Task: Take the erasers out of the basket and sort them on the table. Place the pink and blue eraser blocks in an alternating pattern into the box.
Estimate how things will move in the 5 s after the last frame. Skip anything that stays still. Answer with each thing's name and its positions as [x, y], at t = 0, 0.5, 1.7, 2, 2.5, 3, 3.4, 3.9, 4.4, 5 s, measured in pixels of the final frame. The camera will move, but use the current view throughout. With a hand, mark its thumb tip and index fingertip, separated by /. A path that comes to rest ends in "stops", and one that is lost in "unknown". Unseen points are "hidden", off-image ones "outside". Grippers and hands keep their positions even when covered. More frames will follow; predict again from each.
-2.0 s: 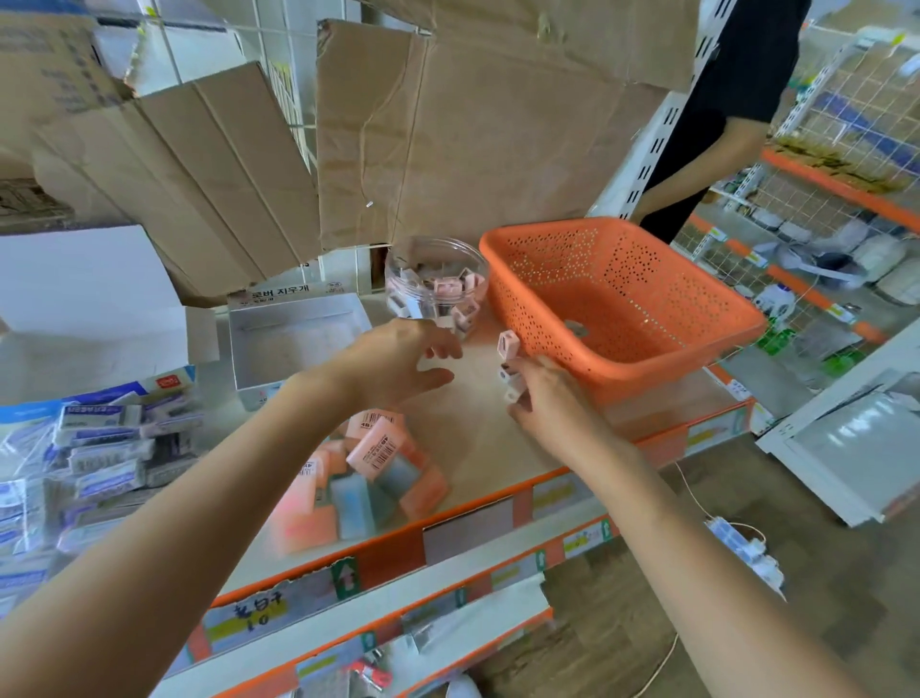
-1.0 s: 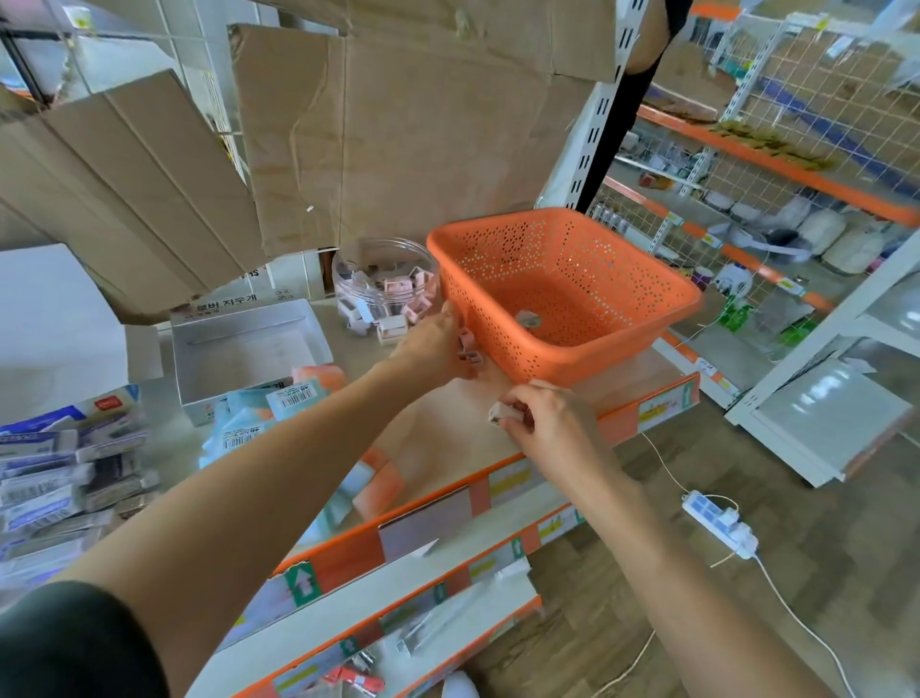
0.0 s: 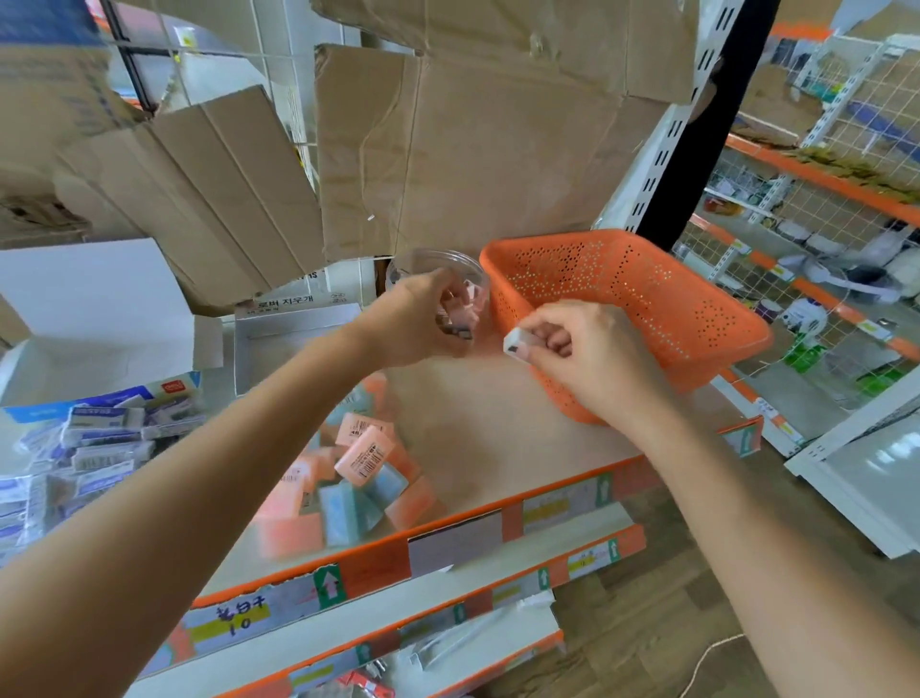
small white eraser: [516, 343] [462, 269] hidden hidden hidden hidden hidden hidden hidden hidden
bunch of small pink wrapped erasers: [461, 309] [415, 271] hidden hidden hidden hidden hidden hidden hidden hidden
pink eraser block: [282, 501] [282, 501] [282, 501] [282, 501] [270, 508] [309, 393] [328, 391] [322, 329] [285, 336] [266, 339]
left hand: [462, 347]/[463, 302] [425, 292]/[426, 250] [292, 465]/[287, 432] [270, 532]/[267, 484] [265, 519]/[276, 475] [316, 432]/[295, 392] [326, 368]/[325, 371] [269, 330]/[264, 321] [247, 362]/[253, 347] [246, 362]/[256, 341]
right hand: [519, 348]/[516, 335] [465, 279]/[456, 267] [400, 423]/[385, 399] [392, 421]/[380, 397] [391, 404]/[379, 379] [319, 407]/[322, 376] [339, 382]/[327, 347] [327, 349]/[322, 323] [293, 335]/[294, 327] [280, 347]/[274, 327]

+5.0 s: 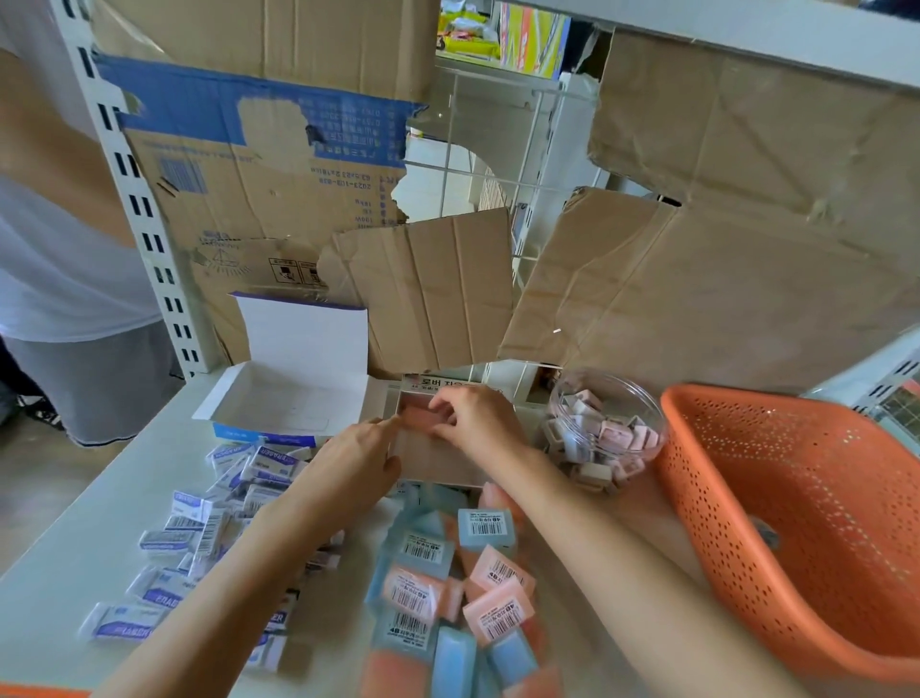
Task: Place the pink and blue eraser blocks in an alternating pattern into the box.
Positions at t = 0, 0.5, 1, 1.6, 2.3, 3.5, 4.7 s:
pink eraser block: [536, 686] [536, 686] [536, 686] [545, 695] [551, 639] [452, 419] [422, 414]
left hand: [400, 439]/[412, 419] [402, 440]/[416, 411] [423, 449]/[438, 432] [573, 697]/[558, 670] [579, 634]/[553, 616] [419, 437]/[406, 394] [421, 440]/[427, 409]
right hand: [429, 427]/[429, 404] [431, 410]/[428, 413] [508, 460]/[499, 448] [530, 480]/[512, 474] [533, 479]/[512, 479] [451, 427]/[455, 404] [493, 423]/[486, 419]

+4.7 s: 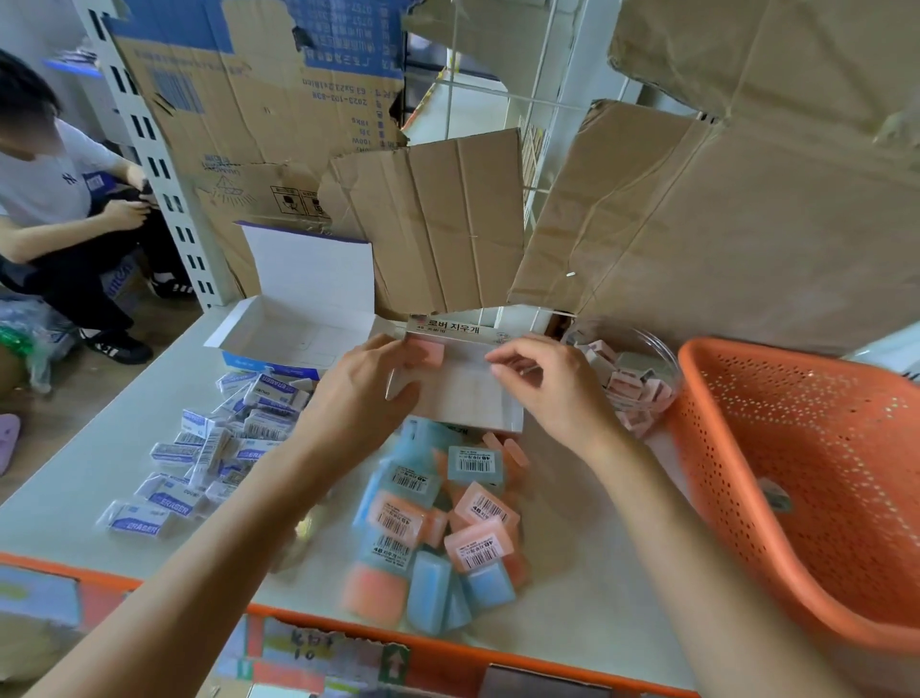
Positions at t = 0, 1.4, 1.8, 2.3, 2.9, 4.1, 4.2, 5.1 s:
pink eraser block: [375, 593] [371, 590] [360, 548] [438, 411] [429, 349] stops
blue eraser block: [428, 591] [428, 591] [428, 591] [428, 591] [428, 591] [428, 591] [428, 591] [453, 455]
left hand: [418, 377]/[426, 348] [363, 597]/[353, 569] [354, 560]/[354, 517] [437, 403]/[423, 386] [394, 357]/[421, 337] [461, 348]/[478, 351] [468, 425]/[475, 419] [447, 462]/[432, 445]
right hand: [494, 366]/[487, 362] [517, 445]/[497, 441] [520, 435]/[503, 429] [454, 429]/[451, 388] [448, 353]/[445, 339] [502, 394]/[489, 382] [504, 395]/[490, 382] [495, 388]/[479, 372]

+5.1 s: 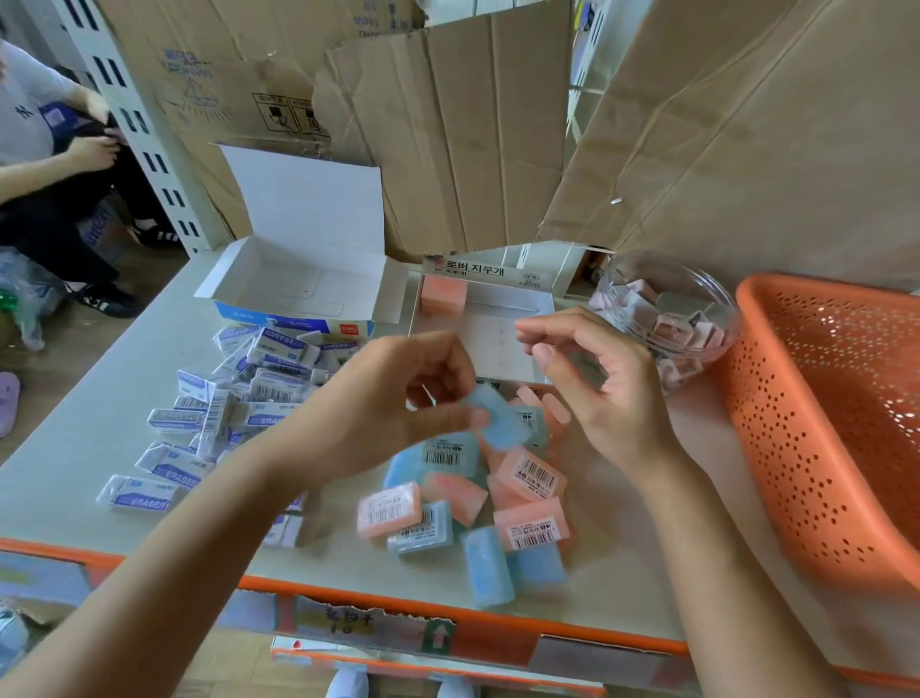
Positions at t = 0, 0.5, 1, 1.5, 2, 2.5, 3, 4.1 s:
blue eraser block: [497, 419] [499, 315] [448, 337] [438, 325] [432, 319] [435, 329] [438, 342] hidden
blue eraser block: [487, 566] [487, 566] [487, 566] [487, 566] [487, 566] [487, 566] [483, 559] [474, 400]
left hand: [492, 426]/[471, 406] [428, 283]/[435, 273] [416, 309]/[428, 307] [413, 314]/[429, 306] [407, 317]/[427, 303] [486, 332]/[481, 335] [480, 610]/[484, 546] [502, 371]/[481, 344]
right hand: [538, 339]/[519, 320] [484, 330]/[492, 294] [463, 349]/[459, 330] [470, 342]/[464, 330] [457, 327]/[462, 322] [536, 348]/[535, 329] [557, 414]/[548, 397] [483, 397]/[499, 353]

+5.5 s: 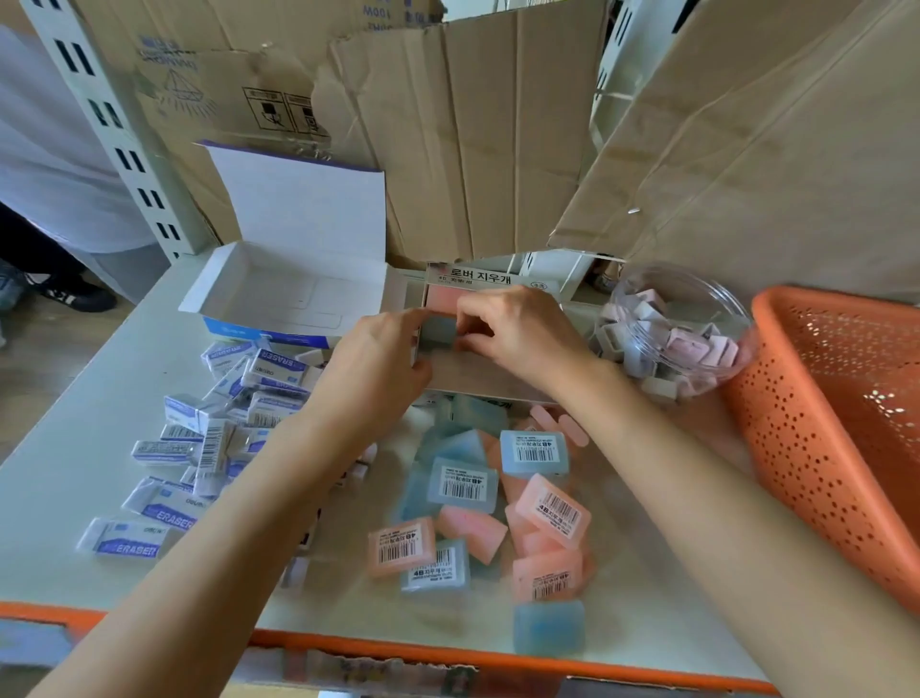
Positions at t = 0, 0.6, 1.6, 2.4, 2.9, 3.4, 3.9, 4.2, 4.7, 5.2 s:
blue eraser block: [438, 330] hidden [454, 343] hidden hidden hidden hidden hidden hidden hidden
blue eraser block: [548, 628] [548, 628] [558, 645] [506, 381] [458, 327] [448, 327] stops
pink eraser block with barcode: [552, 511] [552, 511] [552, 511] [552, 511] [552, 511] [552, 511] [552, 511] [552, 511] [556, 519] [551, 449]
left hand: [426, 346]/[441, 302] [523, 435]/[527, 422] [562, 640]/[556, 609] [491, 358]/[495, 353] [411, 310]/[417, 311] [419, 317]/[427, 299] [433, 290]/[449, 271] [553, 389]/[545, 383] [549, 533]/[575, 505] [538, 428]/[533, 452]
right hand: [458, 337]/[465, 333] [577, 397]/[558, 381] [580, 402]/[561, 392] [501, 397]/[505, 347] [455, 336]/[459, 308] [450, 336]/[459, 317] [519, 331]/[514, 323] [580, 406]/[566, 378] [580, 411]/[564, 393] [550, 465]/[545, 417]

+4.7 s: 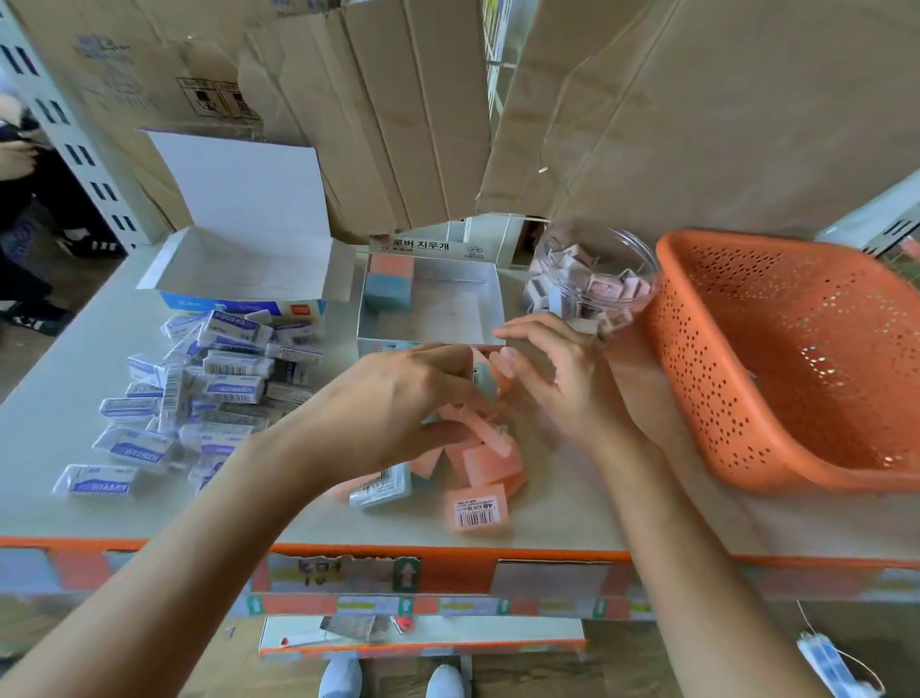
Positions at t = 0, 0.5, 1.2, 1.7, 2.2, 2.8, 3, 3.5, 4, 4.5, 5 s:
pink eraser block with barcode: [482, 429] [465, 362] [410, 307] [384, 322] stops
pink eraser block with barcode: [476, 508] [476, 508] [476, 508] [476, 508] [476, 508] [476, 508] [476, 508] [481, 528] [494, 486] [448, 354] [437, 290]
left hand: [475, 440]/[500, 418] [456, 349]/[457, 374] [353, 286]/[366, 262] [352, 292]/[372, 263] [352, 295]/[374, 264] [448, 338]/[449, 338] [475, 450]/[481, 441] [493, 534]/[505, 504] [503, 505]/[494, 479] [474, 366]/[462, 350] [366, 269]/[377, 253]
right hand: [505, 344]/[496, 335] [463, 373]/[455, 333] [410, 316]/[411, 294] [401, 329]/[397, 320] [398, 323]/[402, 321] [487, 324]/[477, 311] [494, 339]/[482, 321] [490, 345]/[475, 335] [498, 333]/[483, 330] [468, 358]/[455, 338] [446, 300]/[433, 267]

